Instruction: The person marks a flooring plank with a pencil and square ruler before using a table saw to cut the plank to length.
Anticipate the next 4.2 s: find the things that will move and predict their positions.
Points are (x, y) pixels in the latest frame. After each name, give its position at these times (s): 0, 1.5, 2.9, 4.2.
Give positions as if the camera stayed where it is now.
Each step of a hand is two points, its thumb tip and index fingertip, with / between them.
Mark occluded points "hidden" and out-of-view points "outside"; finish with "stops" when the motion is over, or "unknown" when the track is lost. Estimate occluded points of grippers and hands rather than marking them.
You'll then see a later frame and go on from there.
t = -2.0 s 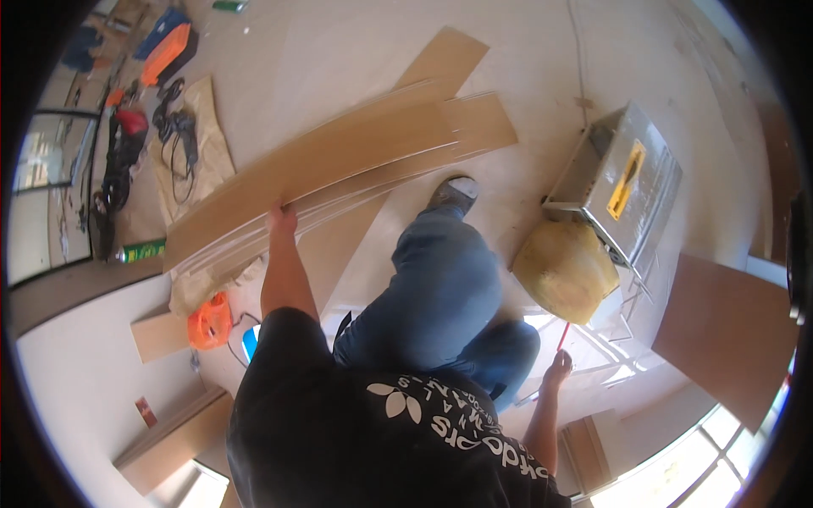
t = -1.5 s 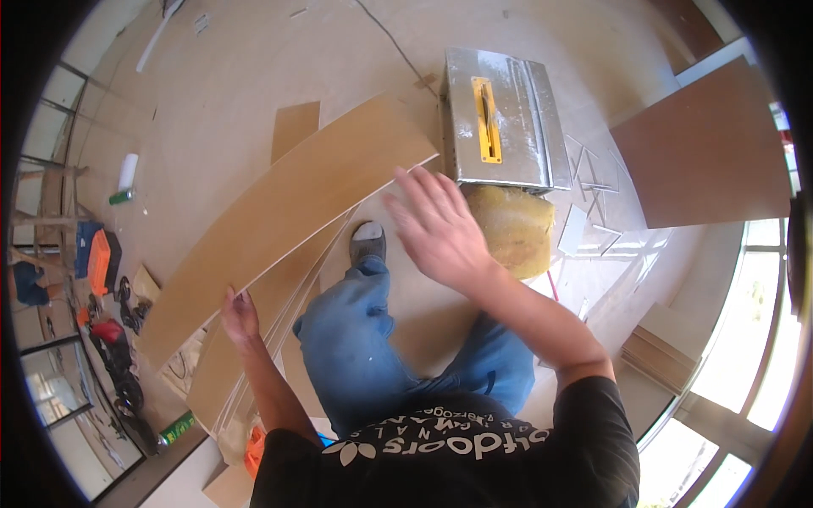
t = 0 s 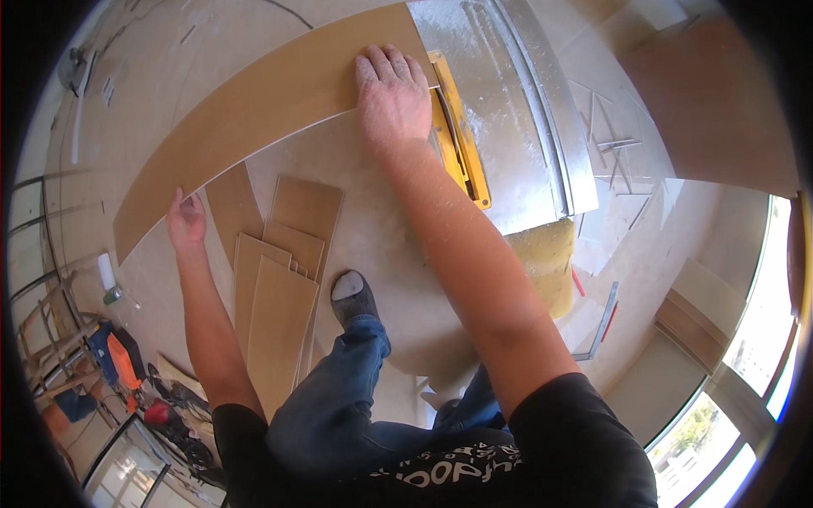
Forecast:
left hand: (177, 189)/(174, 182) (178, 200)/(173, 192) (176, 203)/(171, 194) (176, 209)/(172, 200)

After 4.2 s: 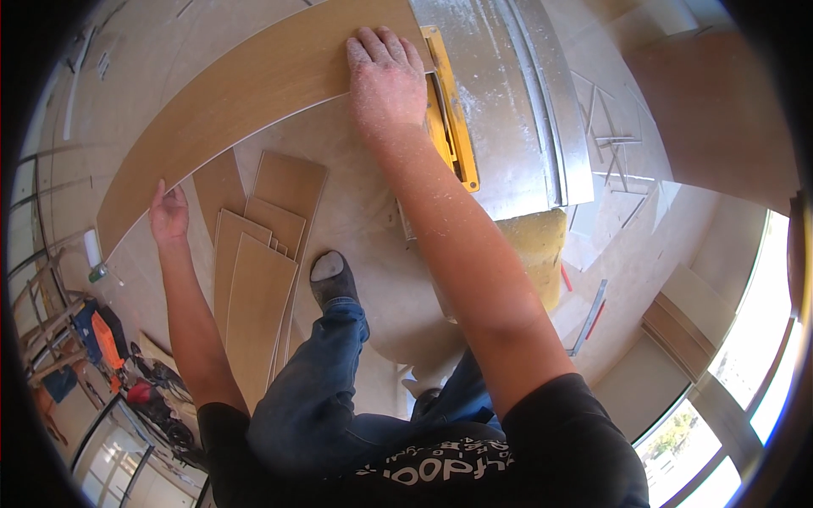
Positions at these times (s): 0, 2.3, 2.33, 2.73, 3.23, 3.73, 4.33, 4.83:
wood-look flooring plank: (218, 104) (218, 124) (217, 124) (218, 126) (221, 130) (221, 136) (222, 142) (225, 147)
left hand: (160, 183)/(156, 174) (161, 197)/(156, 186) (161, 197)/(156, 186) (161, 198)/(156, 187) (161, 204)/(157, 193) (163, 209)/(158, 197) (164, 214)/(160, 202) (165, 220)/(161, 208)
right hand: (360, 67)/(357, 40) (368, 90)/(364, 61) (368, 90)/(365, 61) (368, 92)/(365, 62) (373, 100)/(368, 70) (376, 110)/(370, 79) (377, 117)/(371, 85) (380, 125)/(374, 93)

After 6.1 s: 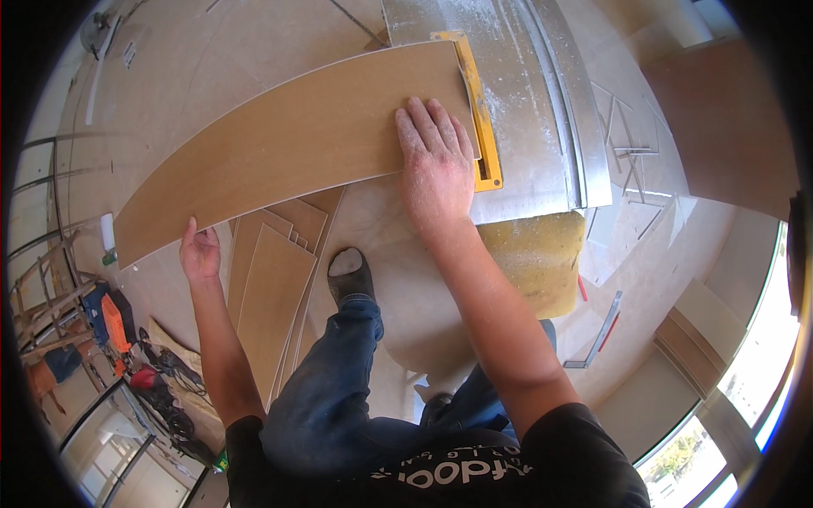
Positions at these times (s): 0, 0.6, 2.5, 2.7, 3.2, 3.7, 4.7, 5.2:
wood-look flooring plank: (260, 152) (263, 159) (264, 173) (264, 173) (266, 173) (266, 173) (202, 234) (102, 260)
left hand: (189, 221)/(188, 208) (191, 228)/(188, 215) (192, 240)/(189, 226) (192, 240)/(189, 226) (193, 242)/(189, 227) (193, 244)/(189, 228) (146, 348)/(137, 330) (116, 369)/(110, 348)
right hand: (413, 145)/(409, 112) (415, 156)/(410, 120) (421, 178)/(412, 139) (421, 178)/(413, 140) (420, 179)/(414, 140) (420, 181)/(414, 142) (575, 320)/(567, 281) (506, 367)/(504, 364)

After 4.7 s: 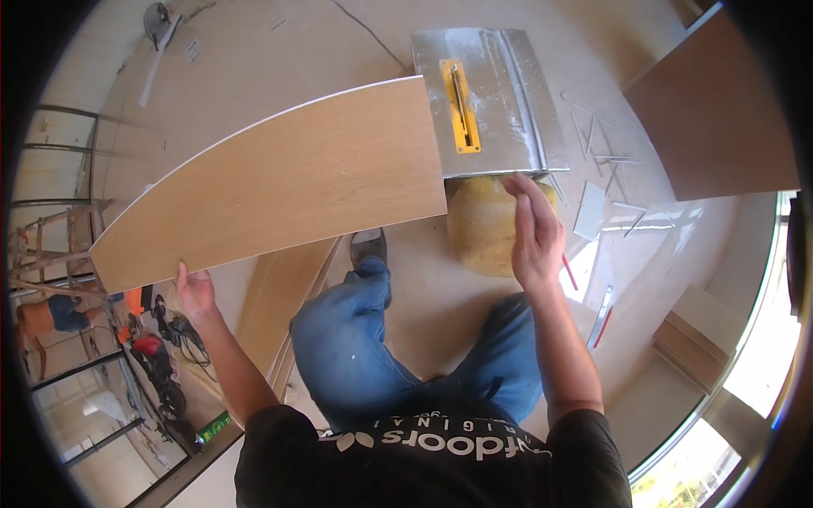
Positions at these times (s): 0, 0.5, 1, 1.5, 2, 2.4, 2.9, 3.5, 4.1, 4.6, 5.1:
wood-look flooring plank: (254, 190) (158, 194) (165, 275) (198, 167) (224, 153) (216, 150) (213, 174) stops
wood-look flooring plank: (273, 311) (273, 311) (273, 311) (273, 311) (273, 311) (273, 311) (301, 319) (294, 314) (269, 197) (292, 143) (291, 107)
left hand: (179, 265)/(175, 250) (144, 270)/(145, 254) (199, 265)/(196, 265) (221, 180)/(217, 181) (245, 159)/(242, 159) (242, 155)/(247, 155) (293, 288)/(270, 286) (277, 362)/(289, 360) (237, 279)/(240, 272) (239, 226)/(243, 220) (238, 144)/(239, 141)
right hand: (521, 197)/(513, 177) (478, 242)/(480, 257) (538, 312)/(538, 310) (508, 302)/(512, 300) (512, 313)/(516, 312) (491, 295)/(497, 294) (412, 247)/(413, 239) (356, 231)/(361, 234) (337, 145)/(311, 117) (357, 80)/(348, 61) (404, 89)/(403, 72)

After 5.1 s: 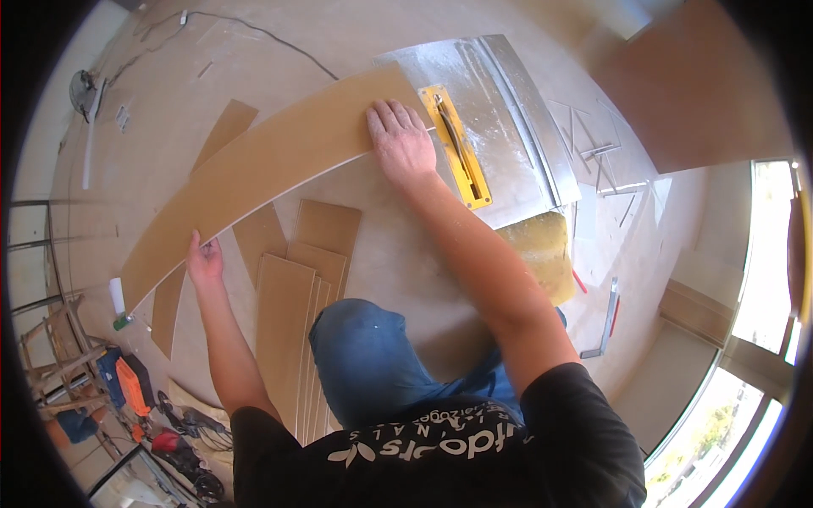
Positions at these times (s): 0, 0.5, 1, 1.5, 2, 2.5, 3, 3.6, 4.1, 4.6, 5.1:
wood-look flooring plank: (241, 174) (279, 138) (286, 138) (284, 141) (284, 142) (285, 142) (286, 142) (288, 145) (287, 152) (324, 144) (291, 163)
left hand: (194, 231)/(194, 225) (200, 213)/(199, 209) (197, 216)/(195, 210) (197, 216)/(195, 211) (197, 217)/(195, 212) (195, 218)/(193, 213) (196, 220)/(194, 215) (197, 224)/(195, 217) (198, 229)/(196, 223) unknown
right hand: (380, 134)/(374, 113) (390, 115)/(384, 95) (389, 115)/(384, 97) (391, 116)/(384, 97) (393, 118)/(385, 97) (392, 118)/(384, 99) (393, 120)/(385, 100) (394, 124)/(387, 103) (394, 128)/(389, 107) (397, 134)/(392, 112) (400, 140)/(396, 119)

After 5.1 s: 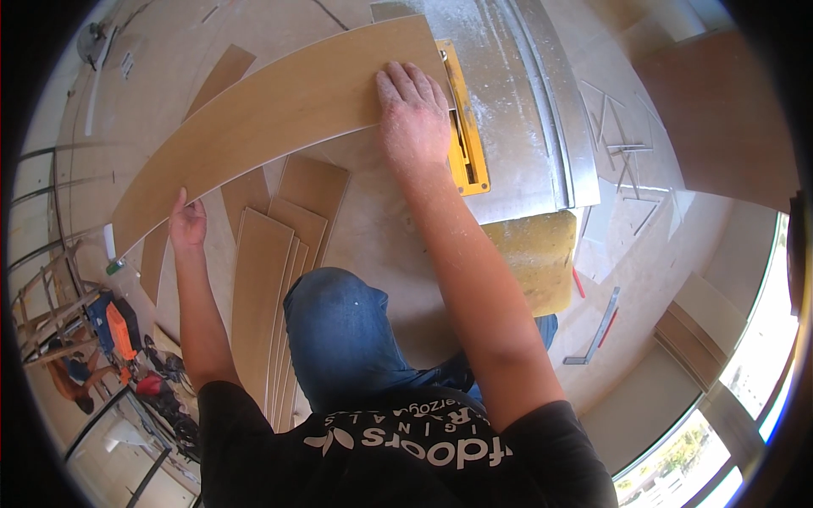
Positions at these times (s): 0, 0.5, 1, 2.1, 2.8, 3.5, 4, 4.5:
wood-look flooring plank: (239, 130) (241, 137) (241, 147) (246, 165) (248, 174) (252, 181) stops
left hand: (182, 191)/(181, 184) (182, 197)/(182, 190) (184, 203)/(184, 197) (189, 219)/(186, 211) (192, 229)/(190, 219) (194, 235)/(191, 226) stops
right hand: (390, 100)/(388, 75) (393, 110)/(391, 84) (396, 121)/(393, 93) (402, 146)/(399, 115) (406, 161)/(402, 131) (410, 173)/(404, 141) (412, 177)/(406, 145) (412, 182)/(405, 148)

